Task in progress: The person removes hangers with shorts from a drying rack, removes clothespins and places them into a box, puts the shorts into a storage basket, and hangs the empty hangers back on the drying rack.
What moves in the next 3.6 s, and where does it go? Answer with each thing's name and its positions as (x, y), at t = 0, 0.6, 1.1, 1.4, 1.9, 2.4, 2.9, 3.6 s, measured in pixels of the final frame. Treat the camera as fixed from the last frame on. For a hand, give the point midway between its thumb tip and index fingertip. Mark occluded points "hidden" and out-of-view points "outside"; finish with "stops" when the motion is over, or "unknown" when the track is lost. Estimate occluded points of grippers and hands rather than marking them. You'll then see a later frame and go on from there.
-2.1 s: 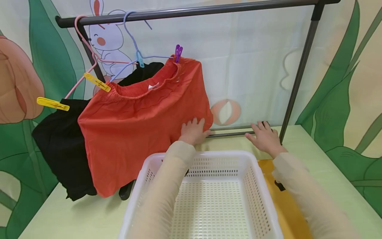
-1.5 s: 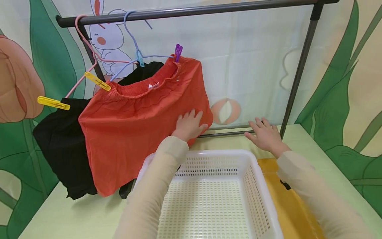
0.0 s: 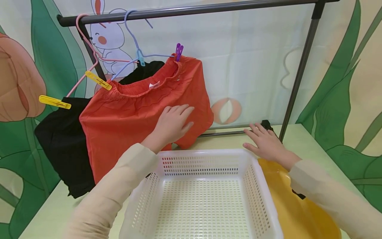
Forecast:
left hand: (189, 117) (174, 116) (149, 110) (127, 106) (106, 104) (104, 101) (104, 99) (101, 97)
right hand: (234, 136) (232, 143) (231, 147) (233, 148) unknown

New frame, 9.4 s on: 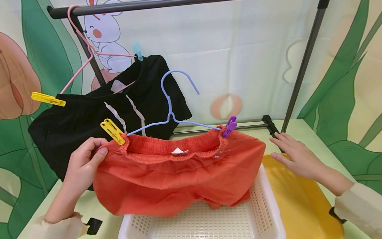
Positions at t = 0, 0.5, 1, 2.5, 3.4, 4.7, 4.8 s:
red shorts: (178, 175) (178, 174) (178, 176) (179, 186) (182, 189) stops
blue hanger: (171, 116) (172, 117) (178, 123) (185, 143) (187, 150) stops
purple clothespin: (230, 126) (226, 125) (225, 131) (229, 156) (231, 163) stops
yellow clothespin: (113, 131) (118, 134) (125, 137) (132, 149) (136, 156) stops
left hand: (114, 143) (118, 145) (122, 147) (126, 156) (131, 161) stops
right hand: (257, 144) (256, 144) (253, 144) (226, 151) (224, 157) (229, 160) (230, 159)

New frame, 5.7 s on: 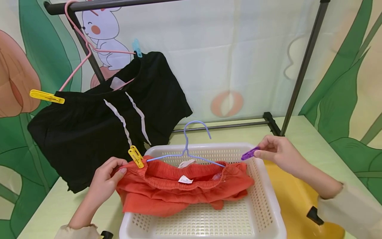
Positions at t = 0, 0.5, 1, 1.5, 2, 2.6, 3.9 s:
purple clothespin: (250, 153) (258, 151) (261, 150) (266, 151) (270, 153) (271, 163) (273, 180)
right hand: (244, 150) (249, 147) (252, 147) (256, 146) (260, 145) (260, 153) (259, 167)

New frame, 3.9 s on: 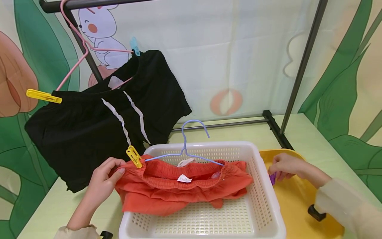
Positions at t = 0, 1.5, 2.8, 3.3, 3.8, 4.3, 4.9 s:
right hand: (258, 165) (253, 165) (256, 166) (260, 162) (258, 157) (255, 151) (248, 147)

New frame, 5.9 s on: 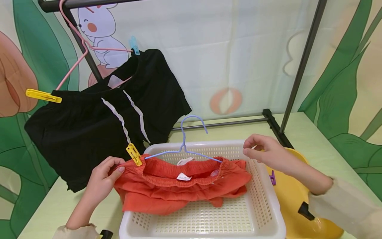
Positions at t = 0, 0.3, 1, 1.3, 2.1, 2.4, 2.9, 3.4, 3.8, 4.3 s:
right hand: (234, 147) (229, 148) (220, 149) (213, 151) (200, 153) (193, 153) (185, 150) (176, 148) (170, 148) (158, 149)

